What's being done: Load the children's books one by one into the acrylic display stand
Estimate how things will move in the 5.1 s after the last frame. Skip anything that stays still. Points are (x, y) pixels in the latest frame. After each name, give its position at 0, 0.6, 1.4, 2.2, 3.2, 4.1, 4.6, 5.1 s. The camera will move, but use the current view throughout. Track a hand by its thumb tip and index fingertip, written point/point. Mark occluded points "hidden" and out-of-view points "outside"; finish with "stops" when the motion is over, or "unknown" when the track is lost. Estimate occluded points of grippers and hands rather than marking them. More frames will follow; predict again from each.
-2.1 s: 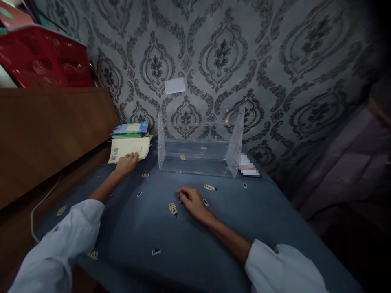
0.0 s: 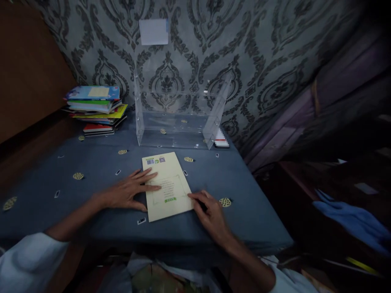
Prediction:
cream and green children's book: (166, 184) (163, 184) (166, 169) stops
left hand: (146, 208)/(160, 188) (156, 173)/(160, 162) (159, 161)/(163, 153) (153, 162)/(155, 156) (153, 158)/(154, 151) (176, 154)/(181, 150) (176, 154)/(180, 151) (175, 158)/(184, 158)
right hand: (194, 199)/(187, 197) (170, 175)/(163, 171) (167, 157)/(161, 153) (176, 155)/(175, 155) (177, 154)/(174, 153) (181, 153)/(177, 144) (181, 154)/(175, 147) (183, 154)/(175, 148)

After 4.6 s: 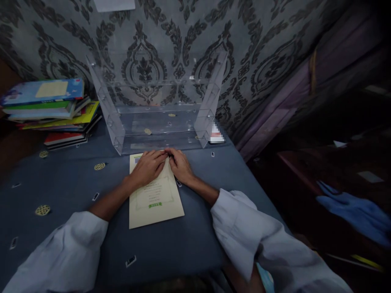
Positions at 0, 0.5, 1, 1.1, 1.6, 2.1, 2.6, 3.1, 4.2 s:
left hand: (164, 162)/(169, 156) (163, 168)/(174, 165) (166, 189)/(179, 187) (167, 197)/(183, 195) (169, 218)/(186, 221) (161, 201)/(177, 200) (132, 161)/(142, 157) (130, 160)/(141, 157) (139, 167)/(145, 160)
right hand: (171, 159)/(162, 151) (172, 158)/(162, 153) (167, 161)/(162, 152) (165, 162)/(162, 153) (160, 168)/(160, 156) (170, 193)/(165, 181) (172, 208)/(161, 203) (130, 186)/(123, 178) (155, 250)/(146, 217)

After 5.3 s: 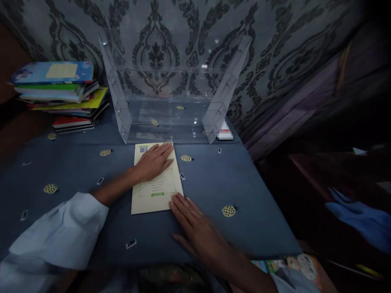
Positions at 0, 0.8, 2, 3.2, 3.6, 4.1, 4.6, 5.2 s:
cream and green children's book: (156, 175) (156, 175) (156, 175) (156, 175) (157, 176) (158, 188) (157, 215) (159, 241)
left hand: (172, 160)/(175, 148) (155, 159)/(152, 146) (167, 190)/(180, 179) (154, 211)/(154, 182) (150, 213)/(160, 197) (147, 234)/(160, 222) (144, 285)/(162, 266) outside
right hand: (176, 230)/(167, 204) (176, 230)/(167, 203) (174, 231)/(166, 204) (176, 192)/(167, 176) (180, 223)/(169, 203) (184, 239)/(169, 227) (191, 277)/(174, 269) outside/(195, 285)

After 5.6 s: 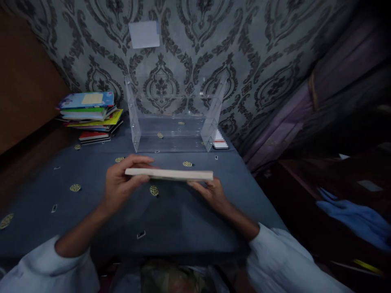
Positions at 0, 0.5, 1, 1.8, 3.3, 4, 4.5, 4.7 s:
cream and green children's book: (169, 174) (170, 158) (166, 168) (166, 179) stops
left hand: (152, 171)/(153, 162) (153, 161)/(158, 163) (149, 163)/(153, 165) (154, 185)/(154, 171) (176, 176)/(176, 159) (182, 174)/(185, 160) (182, 194)/(187, 183) (182, 206)/(190, 199)
right hand: (188, 182)/(184, 180) (186, 172)/(183, 177) (181, 179)/(186, 188) (183, 180)/(192, 189) (183, 171)/(178, 163) (187, 169)/(183, 154) (186, 168)/(181, 157) (184, 169)/(181, 158)

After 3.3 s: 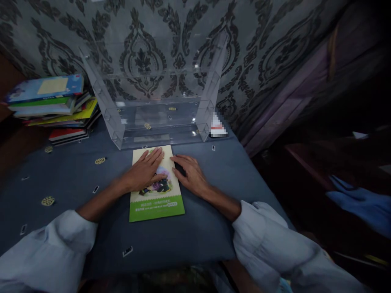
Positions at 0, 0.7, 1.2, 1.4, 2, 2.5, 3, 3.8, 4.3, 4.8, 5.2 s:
cream and green children's book: (155, 181) (155, 181) (155, 181) (155, 181) (155, 181) (155, 181) (155, 181) (149, 186) (139, 182) stops
left hand: (166, 176)/(166, 155) (173, 173)/(176, 155) (173, 197)/(179, 182) (172, 214)/(183, 203) (170, 233)/(181, 198) (147, 192)/(150, 164) (144, 241)/(150, 201) (147, 225)/(147, 201) (152, 198)/(144, 179) (163, 187)/(162, 174) (163, 185)/(162, 177)
right hand: (174, 169)/(167, 159) (178, 166)/(173, 148) (177, 165)/(171, 153) (175, 167)/(171, 154) (171, 172)/(168, 159) (171, 173)/(168, 161) (171, 173)/(168, 162) (171, 157)/(171, 156) (173, 167)/(176, 177) (177, 162)/(177, 172) (178, 162)/(176, 172)

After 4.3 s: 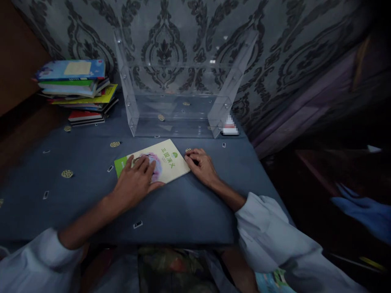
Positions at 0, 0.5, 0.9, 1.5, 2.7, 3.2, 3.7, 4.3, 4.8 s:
left hand: (163, 181)/(156, 164) (174, 174)/(173, 163) (174, 172)/(174, 165) (174, 171)/(174, 164) (168, 188)/(165, 168) (160, 203)/(165, 191) (160, 203)/(167, 194) (163, 204)/(167, 192) (168, 167)/(173, 159)
right hand: (185, 157)/(187, 167) (190, 152)/(188, 162) (192, 152)/(188, 161) (196, 153)/(193, 162) (171, 155)/(170, 157) (170, 164)/(171, 167) (168, 186)/(171, 182) (169, 208)/(170, 186) (170, 209)/(172, 186)

